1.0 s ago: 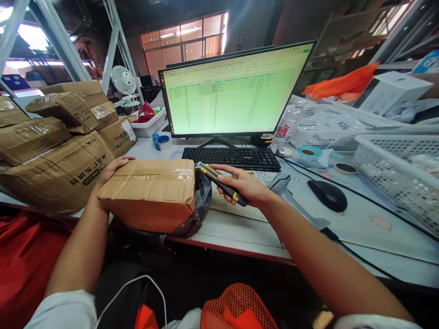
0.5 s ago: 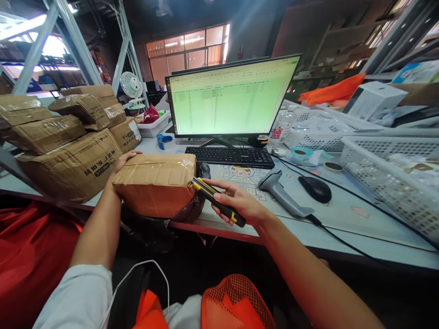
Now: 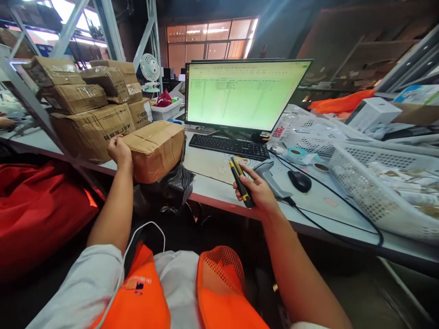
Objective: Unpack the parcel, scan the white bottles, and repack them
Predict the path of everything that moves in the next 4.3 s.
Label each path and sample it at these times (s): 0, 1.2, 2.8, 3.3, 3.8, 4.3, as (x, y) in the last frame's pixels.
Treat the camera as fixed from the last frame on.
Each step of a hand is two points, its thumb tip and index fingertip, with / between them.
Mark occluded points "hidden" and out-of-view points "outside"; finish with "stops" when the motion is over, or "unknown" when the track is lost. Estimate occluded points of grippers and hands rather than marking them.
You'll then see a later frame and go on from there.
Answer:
brown cardboard parcel box: hidden (177, 153) (184, 163) (177, 153) (138, 141) (132, 142)
black and yellow utility knife: (241, 183) (220, 175) hidden (230, 155) (237, 177) (237, 177)
black plastic mailer bag: (165, 190) (165, 190) (165, 190) (165, 190) (152, 161) (148, 158)
right hand: (237, 176)/(238, 165) (216, 164)/(215, 156) unknown

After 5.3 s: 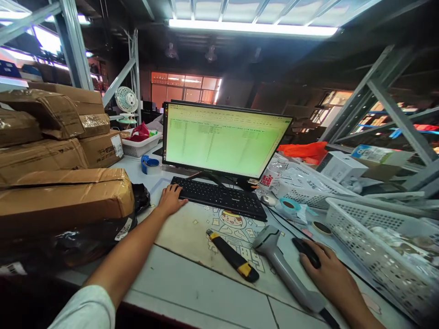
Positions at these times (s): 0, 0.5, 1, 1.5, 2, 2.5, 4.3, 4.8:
brown cardboard parcel box: (65, 201) (65, 201) (65, 201) (65, 201) (65, 201) (65, 201) (81, 194) (88, 197)
black computer mouse: (307, 252) (307, 254) (304, 252) (304, 252) (310, 252) (311, 252) (318, 278) (318, 278)
left hand: (186, 200)/(182, 189) (186, 200)/(183, 190) (185, 200)/(184, 190) (185, 201)/(183, 190) (184, 200)/(183, 190) (184, 200)/(183, 190) (52, 193)/(56, 189) (60, 184)/(52, 185)

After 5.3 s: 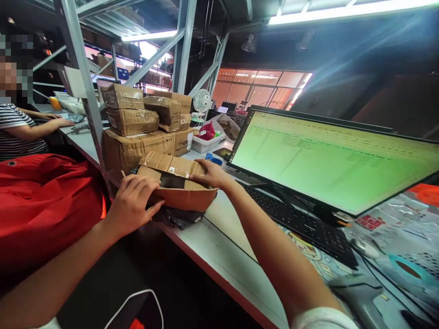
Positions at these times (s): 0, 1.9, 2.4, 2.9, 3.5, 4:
brown cardboard parcel box: (175, 183) (197, 219) (201, 213) (202, 213) (197, 202) (190, 201)
white plastic bottle: hidden (179, 211) (179, 211) (180, 202) (181, 189) (202, 183)
left hand: (162, 194)/(161, 187) (148, 189)/(147, 178) (151, 192)/(149, 177) (153, 188)/(151, 177) (148, 189)/(148, 178) (148, 188)/(145, 184)
right hand: (190, 178)/(194, 161) (194, 172)/(194, 178) (179, 199)/(182, 203) (173, 189)/(168, 176) (175, 190)/(164, 175) (186, 189)/(191, 176)

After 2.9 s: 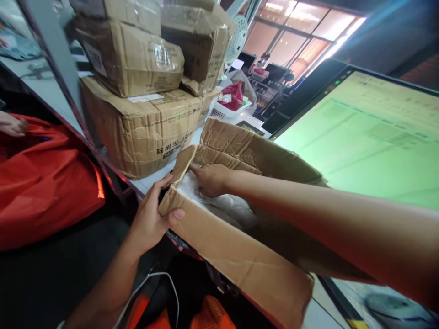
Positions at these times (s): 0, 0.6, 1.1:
brown cardboard parcel box: (237, 224) (235, 231) (228, 215)
white plastic bottle: (195, 194) (200, 180) (238, 183)
left hand: (181, 208)/(171, 177) (177, 214)/(167, 182) (175, 209)/(162, 188)
right hand: (199, 190)/(189, 168) (203, 194)/(184, 168) (245, 220)/(252, 193)

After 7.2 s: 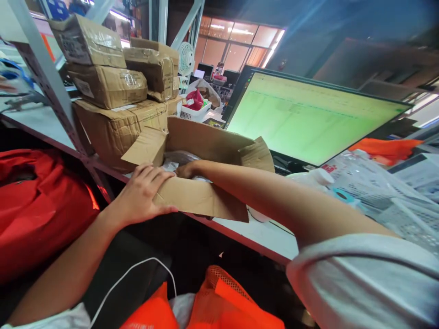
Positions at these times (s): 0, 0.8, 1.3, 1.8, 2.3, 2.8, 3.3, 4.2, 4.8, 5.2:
brown cardboard parcel box: (202, 174) (210, 166) (210, 166) (210, 166) (210, 166) (210, 166) (200, 152) (192, 152) stops
white plastic bottle: (295, 190) (295, 190) (295, 190) (295, 190) (295, 190) (295, 190) (295, 190) (295, 190) (299, 205) (296, 208)
white plastic bottle: (204, 144) (226, 128) (180, 127) (88, 105) (107, 132) (373, 180) (266, 191) (272, 182) stops
translucent plastic bag: (177, 163) (232, 118) (210, 128) (216, 136) (213, 136) (213, 143) stops
grey barcode scanner: (335, 237) (335, 237) (335, 237) (335, 237) (335, 237) (335, 237) (335, 237) (330, 230) (318, 219) (333, 242)
left hand: (179, 208)/(173, 177) (218, 140)/(202, 111) (202, 108)/(181, 84) outside (25, 158)/(71, 133) (293, 254)/(263, 187) (203, 163)/(197, 157) (288, 218)/(280, 193) (352, 200)/(323, 181) (345, 201)/(317, 181)
right hand: (174, 184)/(175, 182) (214, 138)/(213, 120) (215, 156)/(207, 152) (219, 129)/(218, 118) (235, 111)/(224, 108) outside (278, 160)/(288, 144) (369, 247)/(374, 238) (332, 238)/(331, 232) (372, 281)/(369, 277)

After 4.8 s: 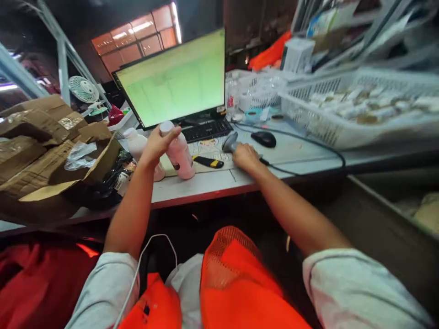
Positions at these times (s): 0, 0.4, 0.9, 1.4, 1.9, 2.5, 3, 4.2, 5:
white plastic bottle: (178, 153) (183, 156) (181, 158) (178, 158) (164, 158) (156, 163) stops
grey barcode scanner: (235, 146) (229, 159) (229, 155) (235, 150) (243, 153) stops
left hand: (181, 132)/(173, 129) (178, 135)/(172, 130) (176, 136)/(170, 130) (188, 169)/(177, 160) (174, 166)/(162, 161) (163, 173)/(152, 166) stops
right hand: (235, 155)/(237, 150) (232, 171)/(238, 168) (234, 164)/(237, 161) (236, 150)/(241, 144) (261, 139)/(262, 131) (262, 142)/(260, 135) (261, 143)/(260, 134) unknown

